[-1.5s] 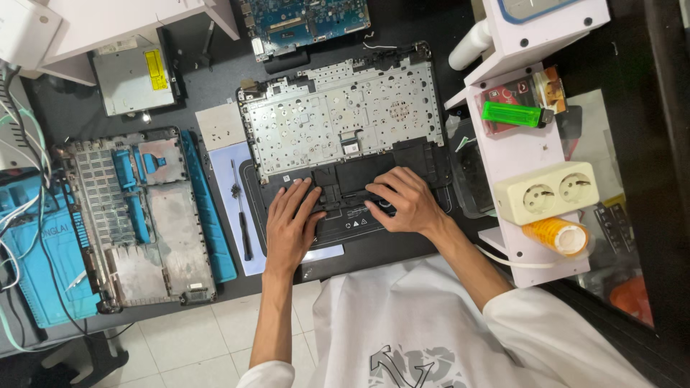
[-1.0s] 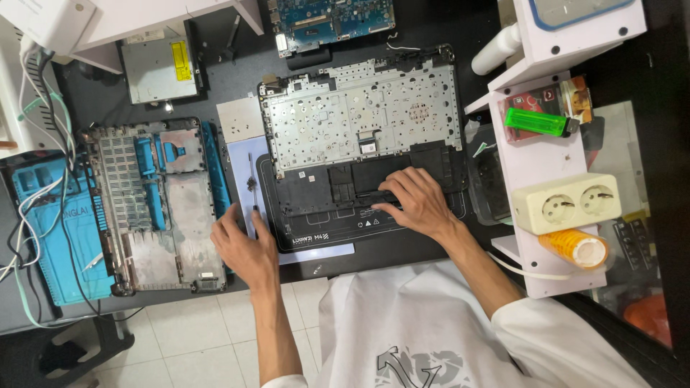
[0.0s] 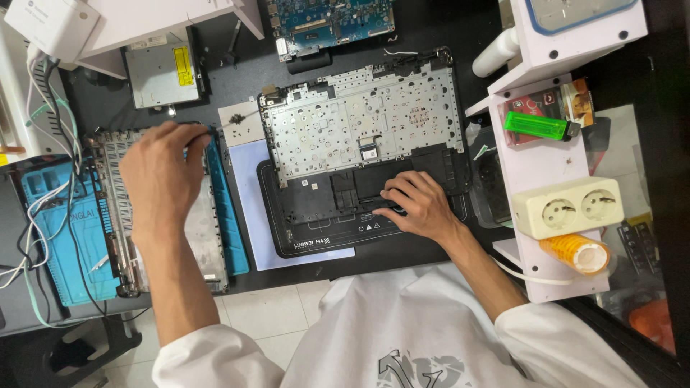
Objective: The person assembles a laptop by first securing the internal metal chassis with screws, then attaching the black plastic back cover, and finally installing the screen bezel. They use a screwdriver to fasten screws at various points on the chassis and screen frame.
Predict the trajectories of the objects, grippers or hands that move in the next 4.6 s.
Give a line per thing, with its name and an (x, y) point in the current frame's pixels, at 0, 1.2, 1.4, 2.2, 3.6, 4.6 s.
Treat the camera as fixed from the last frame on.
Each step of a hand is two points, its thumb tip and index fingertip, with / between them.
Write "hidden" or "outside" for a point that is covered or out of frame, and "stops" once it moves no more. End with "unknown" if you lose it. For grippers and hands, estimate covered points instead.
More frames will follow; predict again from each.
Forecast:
black-handled screwdriver: (215, 128) (225, 88) (227, 86) (228, 72) stops
left hand: (205, 139)/(201, 131) (213, 77)/(216, 81) (220, 77)/(208, 79) (211, 76)/(213, 60) (222, 77)/(208, 68) (223, 77)/(211, 66)
right hand: (378, 212)/(387, 197) (356, 240)/(358, 201) (355, 236)/(358, 201) (354, 246)/(351, 218) (372, 212)/(375, 194) (426, 225)/(428, 223)

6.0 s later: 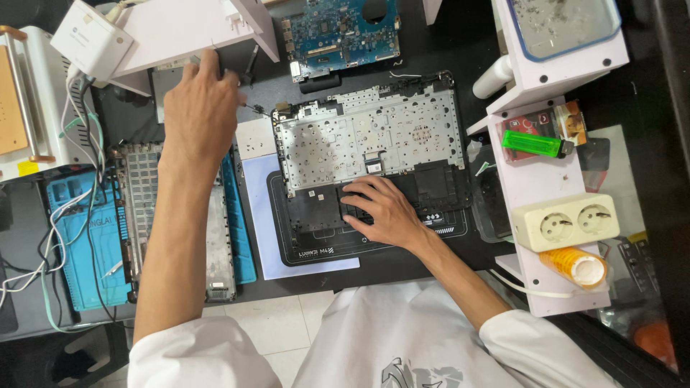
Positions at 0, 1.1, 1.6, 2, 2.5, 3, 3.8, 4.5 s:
black-handled screwdriver: (244, 105) (197, 146) (225, 116) (232, 108) (233, 106) (245, 98) (258, 89) (233, 103)
left hand: (242, 99)/(229, 92) (187, 144)/(179, 143) (217, 114)/(208, 114) (226, 107)/(216, 107) (227, 103)/(217, 104) (233, 96)/(236, 93) (243, 76)/(250, 71) (228, 100)/(217, 98)
right hand: (348, 220)/(346, 203) (270, 154)/(272, 150) (299, 149)/(294, 125) (300, 148)/(293, 109) (299, 149)/(297, 109) (300, 148)/(296, 109) (299, 146)/(297, 109) (297, 148)/(300, 120)

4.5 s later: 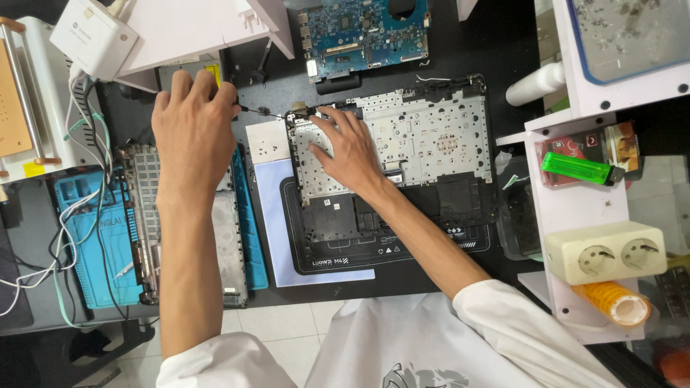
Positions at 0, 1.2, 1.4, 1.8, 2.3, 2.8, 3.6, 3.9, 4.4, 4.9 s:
black-handled screwdriver: (244, 108) (455, 55) (461, 55) (474, 54) (498, 56) (493, 56) hidden hidden hidden hidden
left hand: (238, 105)/(226, 103) (455, 45)/(455, 38) (457, 45)/(460, 35) (463, 37)/(480, 29) (487, 34)/(508, 25) (480, 33)/(501, 25) (510, 35)/(507, 33) (510, 22)/(503, 30) (483, 26)/(483, 26) (487, 26)/(489, 23)
right hand: (311, 150)/(314, 119) (422, 166)/(433, 134) (421, 166)/(433, 134) (421, 168)/(433, 135) (421, 168)/(431, 134) (423, 168)/(433, 134) (422, 174)/(431, 141) stops

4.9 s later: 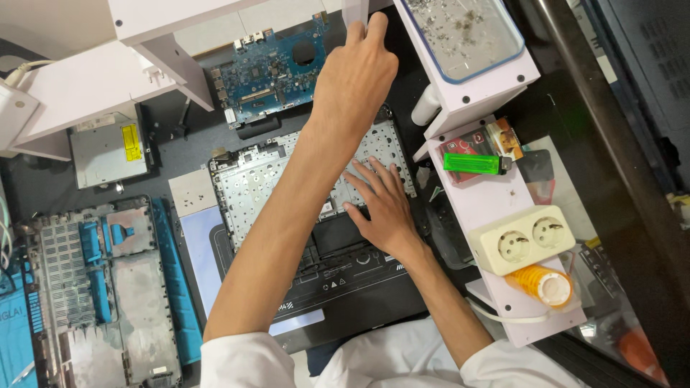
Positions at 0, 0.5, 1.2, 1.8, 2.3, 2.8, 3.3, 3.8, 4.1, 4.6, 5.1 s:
black-handled screwdriver: hidden hidden hidden hidden hidden (334, 98) (216, 184) (105, 204) (111, 195) (179, 164) (322, 117)
left hand: (368, 72)/(368, 69) (367, 71)/(368, 72) (361, 65)/(362, 62) (351, 74)/(367, 57) (362, 71)/(361, 68) (334, 88)/(327, 78) (199, 184)/(191, 177) (80, 220)/(73, 217) (86, 208)/(77, 206) (157, 170)/(149, 171) (316, 114)/(309, 113)
right hand: (346, 205)/(346, 173) (362, 182)/(387, 133) (363, 187)/(385, 144) (362, 186)/(383, 149) (361, 186)/(377, 151) (359, 189)/(379, 150) (284, 190)/(280, 182) (198, 211)/(191, 201) (197, 221)/(181, 205) (355, 186)/(357, 162) (351, 191)/(353, 163)

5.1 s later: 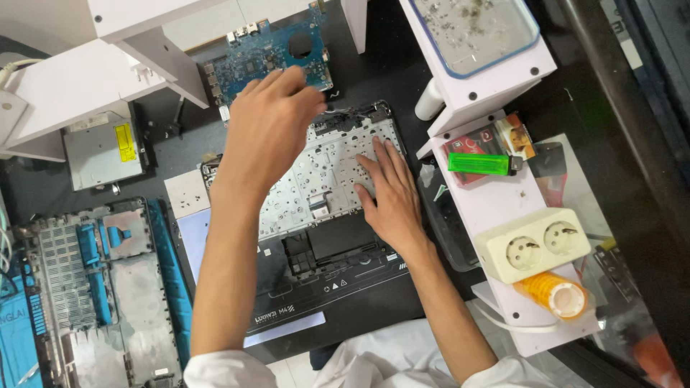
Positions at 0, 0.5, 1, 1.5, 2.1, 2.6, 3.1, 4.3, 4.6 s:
black-handled screwdriver: (327, 109) (357, 91) (367, 94) hidden hidden hidden hidden (201, 198) (125, 250)
left hand: (320, 106)/(313, 105) (350, 82)/(346, 77) (352, 79)/(355, 77) (375, 61)/(375, 60) (370, 68)/(369, 65) (380, 69)/(382, 61) (375, 66)/(370, 69) (177, 195)/(167, 196) (94, 254)/(87, 256)
right hand: (358, 187)/(360, 157) (358, 187)/(360, 155) (356, 187)/(359, 155) (357, 187)/(360, 157) (357, 189)/(359, 157) (358, 189)/(360, 157) (359, 190)/(361, 157) (287, 196)/(285, 188) (217, 220)/(212, 215)

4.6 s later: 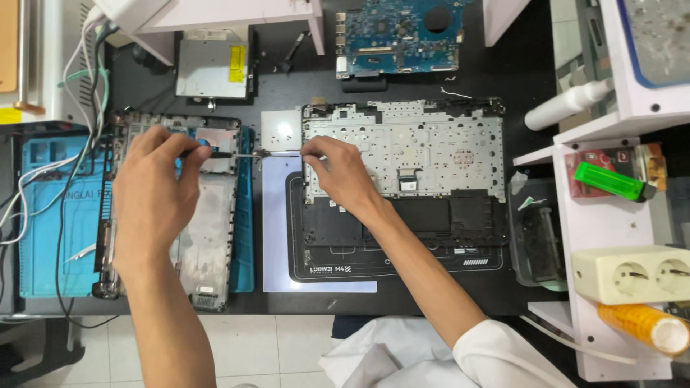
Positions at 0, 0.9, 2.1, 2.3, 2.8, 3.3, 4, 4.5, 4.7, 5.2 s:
black-handled screwdriver: (230, 155) (225, 158) (473, 64) (495, 61) (499, 60) (413, 54) (269, 233) (276, 235) stops
left hand: (205, 149)/(196, 149) (200, 153)/(190, 155) (458, 59)/(450, 57) (480, 57)/(478, 50) (486, 52)/(483, 47) (399, 55)/(378, 64) (268, 250)/(263, 254) (349, 261)/(344, 257) (383, 268)/(369, 247) (374, 254)/(372, 232)
right hand: (306, 159)/(303, 152) (292, 170)/(285, 167) (442, 171)/(468, 137) (442, 169)/(469, 135) (441, 169)/(469, 134) (443, 168)/(468, 136) (418, 250)/(426, 223) (424, 251)/(429, 234) (426, 249)/(431, 232) (446, 232)/(449, 211)

